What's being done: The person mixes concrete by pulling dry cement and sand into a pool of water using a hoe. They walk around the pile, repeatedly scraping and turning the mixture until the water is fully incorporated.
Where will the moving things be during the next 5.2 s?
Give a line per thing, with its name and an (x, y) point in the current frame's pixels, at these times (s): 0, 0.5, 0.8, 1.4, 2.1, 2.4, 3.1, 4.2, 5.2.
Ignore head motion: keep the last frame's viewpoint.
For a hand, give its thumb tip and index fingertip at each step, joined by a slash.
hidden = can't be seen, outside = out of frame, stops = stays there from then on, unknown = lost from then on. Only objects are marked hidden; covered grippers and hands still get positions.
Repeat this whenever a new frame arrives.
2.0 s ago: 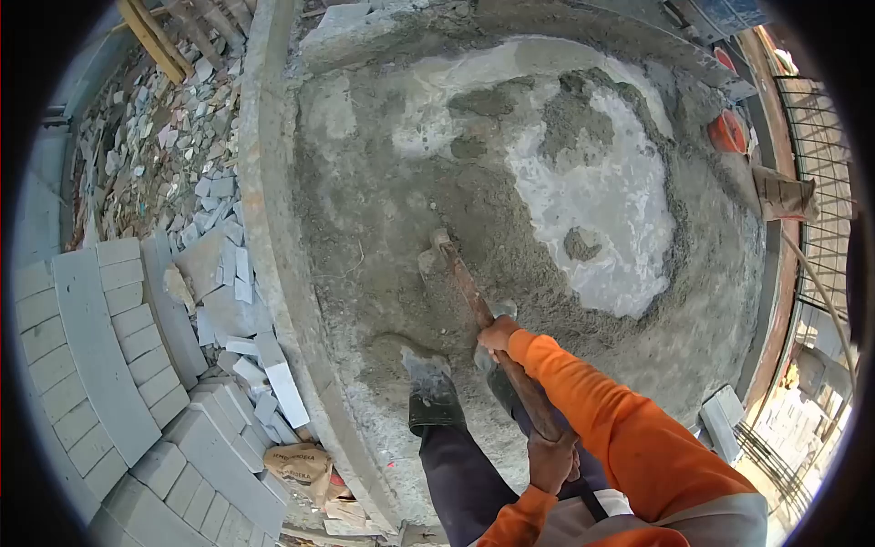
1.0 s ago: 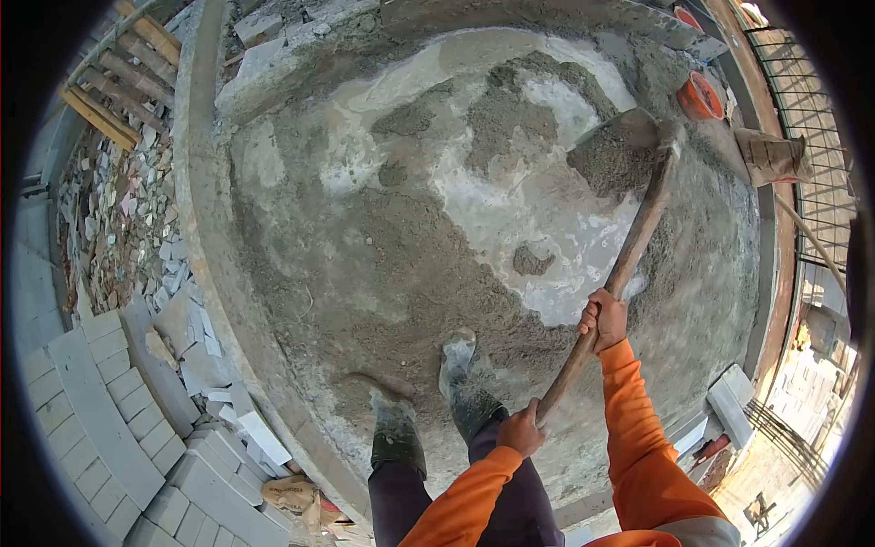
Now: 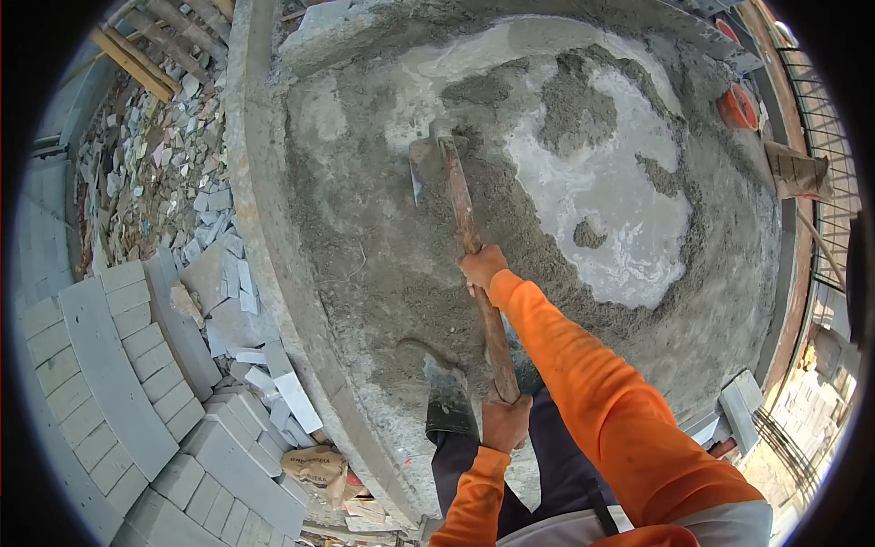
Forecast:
wooden-handled hoe: (468, 232) (580, 240) (486, 224) (525, 337) (548, 322) (459, 337) (595, 362) (551, 351) (719, 300)
left hand: (524, 393)/(515, 388) (650, 454)/(629, 447) (569, 410)/(550, 404) (591, 468)/(586, 460) (626, 467)/(615, 465) (551, 429)/(534, 428) (687, 457)/(676, 451) (638, 446)/(629, 436) (673, 453)/(664, 440)
right hand: (465, 260)/(468, 267) (587, 316)/(596, 315) (490, 278)/(496, 273) (510, 364)/(517, 372) (571, 402)/(571, 387) (455, 358)/(462, 357) (618, 410)/(622, 405) (557, 376)/(562, 368) (697, 332)/(700, 332)

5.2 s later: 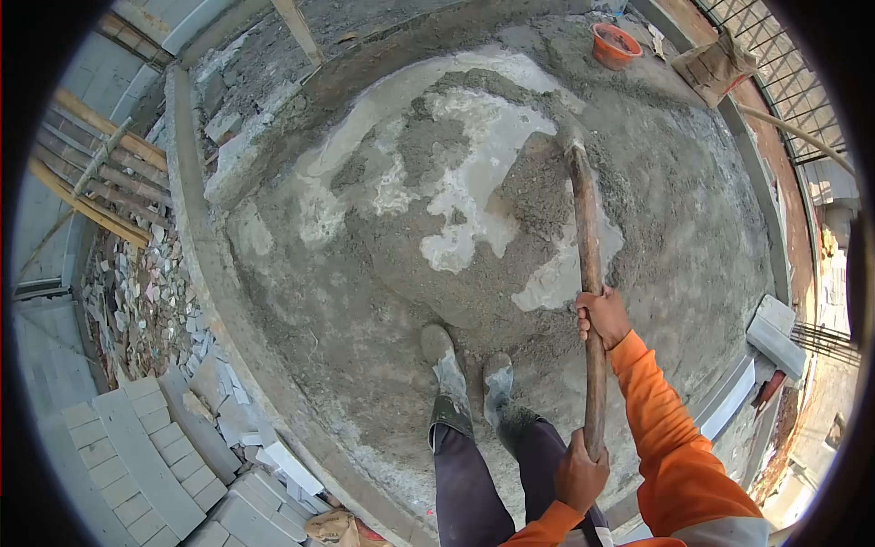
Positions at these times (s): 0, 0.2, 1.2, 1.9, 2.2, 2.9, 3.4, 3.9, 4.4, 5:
wooden-handled hoe: (589, 253) (538, 220) (719, 329) (701, 249) (674, 285) (666, 238) (639, 166) (720, 270) (681, 303) (696, 265)
left hand: (603, 446)/(585, 434) (503, 400)/(491, 391) (678, 423)/(669, 414) (696, 276)/(693, 271) (670, 303)/(666, 298) (683, 235)/(678, 235) (551, 293)/(556, 271) (713, 322)/(703, 314) (699, 352)/(684, 350) (720, 353)/(700, 342)
right hand: (578, 302)/(585, 300) (515, 269)/(523, 266) (705, 344)/(706, 347) (692, 239)/(692, 242) (660, 282)/(659, 283) (639, 235)/(641, 236) (616, 170)/(621, 174) (709, 265)/(710, 269) (659, 313)/(656, 315) (675, 274)/(675, 277)

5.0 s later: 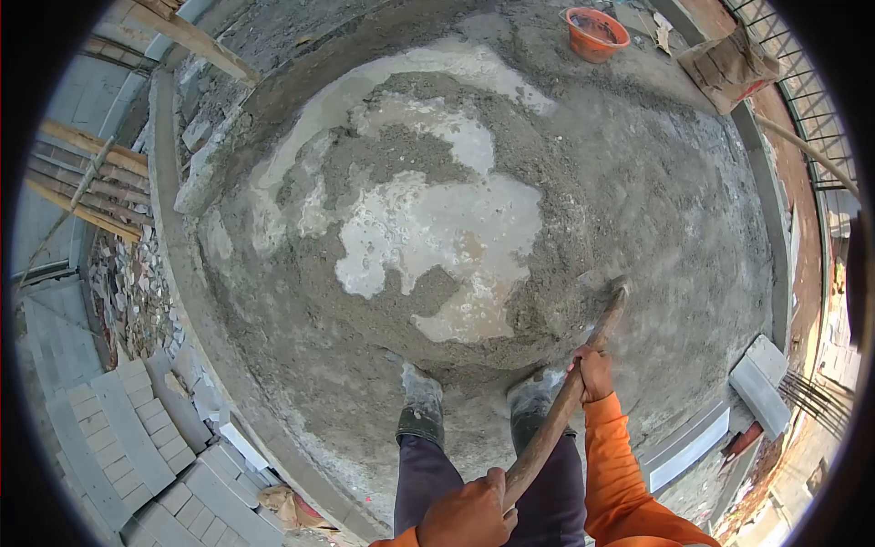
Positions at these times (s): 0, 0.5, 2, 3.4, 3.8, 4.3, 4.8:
wooden-handled hoe: (585, 362) (590, 302) (523, 401) (466, 351) (588, 430) (539, 419) (457, 409)
left hand: (513, 509)/(498, 483) (424, 427)/(425, 410) outside (400, 498)/(394, 488) (515, 532)/(510, 527) (492, 479)/(481, 477) (338, 483)/(333, 471)
right hand: (579, 350)/(578, 353) (550, 315)/(576, 306) (532, 399)/(537, 406) (413, 394)/(444, 374) (576, 432)/(578, 431) (540, 405)/(537, 406) (444, 405)/(448, 407)

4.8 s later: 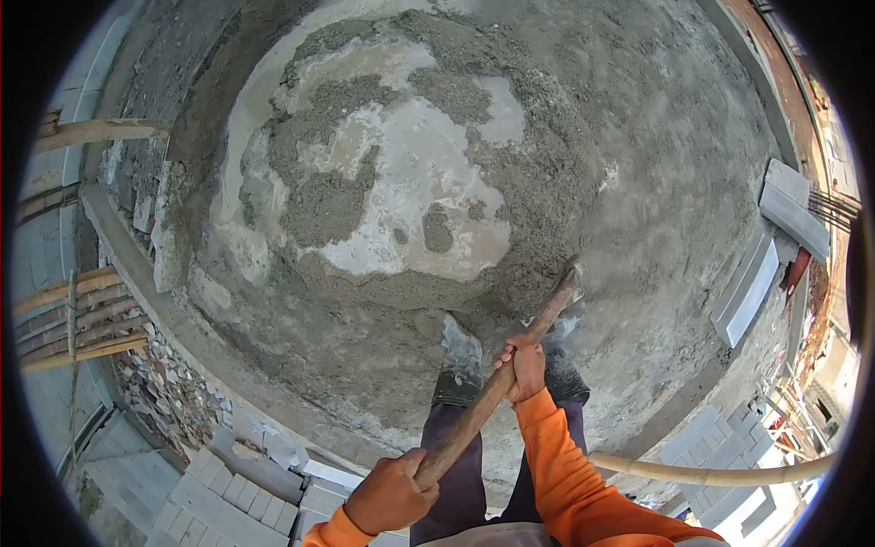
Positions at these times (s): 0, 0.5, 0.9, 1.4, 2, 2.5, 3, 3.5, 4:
wooden-handled hoe: (530, 338) (600, 303) (695, 320) (600, 351) (483, 372) (636, 375) (739, 298) (728, 187) hidden
left hand: (438, 488)/(427, 476) (373, 478)/(375, 451) (664, 430)/(658, 427) (562, 429)/(552, 429) (350, 507)/(338, 492) (418, 515)/(418, 499) (660, 406)/(656, 384) (723, 234)/(716, 214) unknown
right hand: (512, 339)/(518, 339) (537, 333)/(552, 321) (676, 325)/(678, 326) (580, 349)/(577, 350) (431, 389)/(450, 385) (574, 409)/(574, 413) (727, 307)/(728, 315) (715, 182)/(715, 188) unknown

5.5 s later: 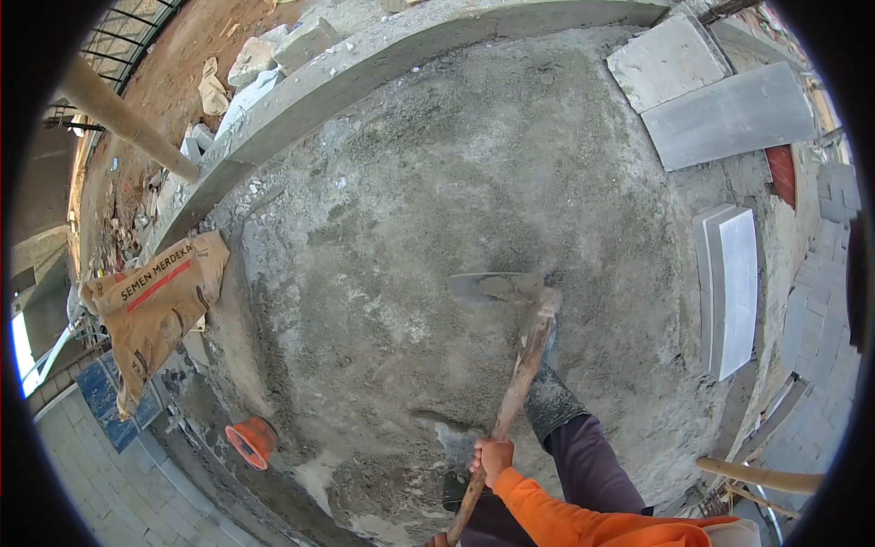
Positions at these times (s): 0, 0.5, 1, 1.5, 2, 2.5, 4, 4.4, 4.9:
wooden-handled hoe: (520, 386) (544, 307) (451, 502) (373, 478) (369, 461) (370, 485) outside (438, 532) outside
left hand: (461, 525)/(454, 516) (520, 445)/(512, 434) outside outside outside/(418, 543) outside outside outside outside
right hand: (488, 418)/(492, 425) (536, 301)/(534, 305) (443, 503)/(442, 505) (376, 492)/(378, 495) (382, 476)/(390, 468) (387, 504)/(388, 501) outside (444, 505)/(447, 504) (482, 538)/(484, 539)

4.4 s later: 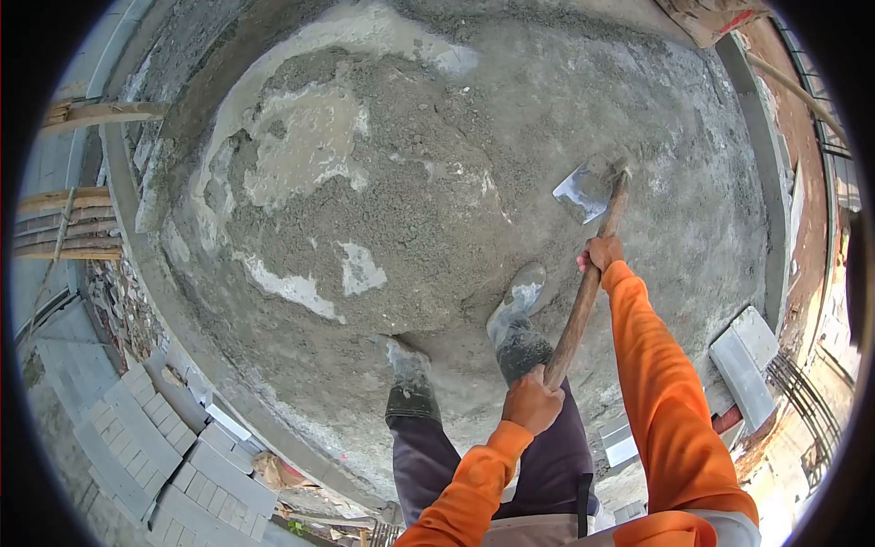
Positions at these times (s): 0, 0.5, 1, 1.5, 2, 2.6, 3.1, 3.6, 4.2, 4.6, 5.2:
wooden-handled hoe: (599, 256) (478, 330) (423, 362) (292, 287) (403, 252) (538, 298) (390, 375) (344, 393) (533, 385) (379, 388) (270, 404)
left hand: (555, 391)/(543, 380) (441, 472)/(428, 462) outside/(383, 507) (327, 443)/(319, 437) (388, 430)/(380, 413) (508, 415)/(505, 411) (334, 487)/(333, 473) (279, 505)/(271, 497) (492, 461)/(489, 458) (334, 454)/(331, 445) (214, 489)/(211, 476)
right hand: (588, 246)/(586, 249) (482, 320)/(481, 325) (462, 339)/(460, 344) (297, 293)/(303, 289) (371, 280)/(392, 262) (548, 286)/(546, 294) (411, 363)/(412, 366) (299, 426)/(310, 423) (539, 363)/(540, 366) (393, 375)/(391, 379) (235, 428)/(243, 429)

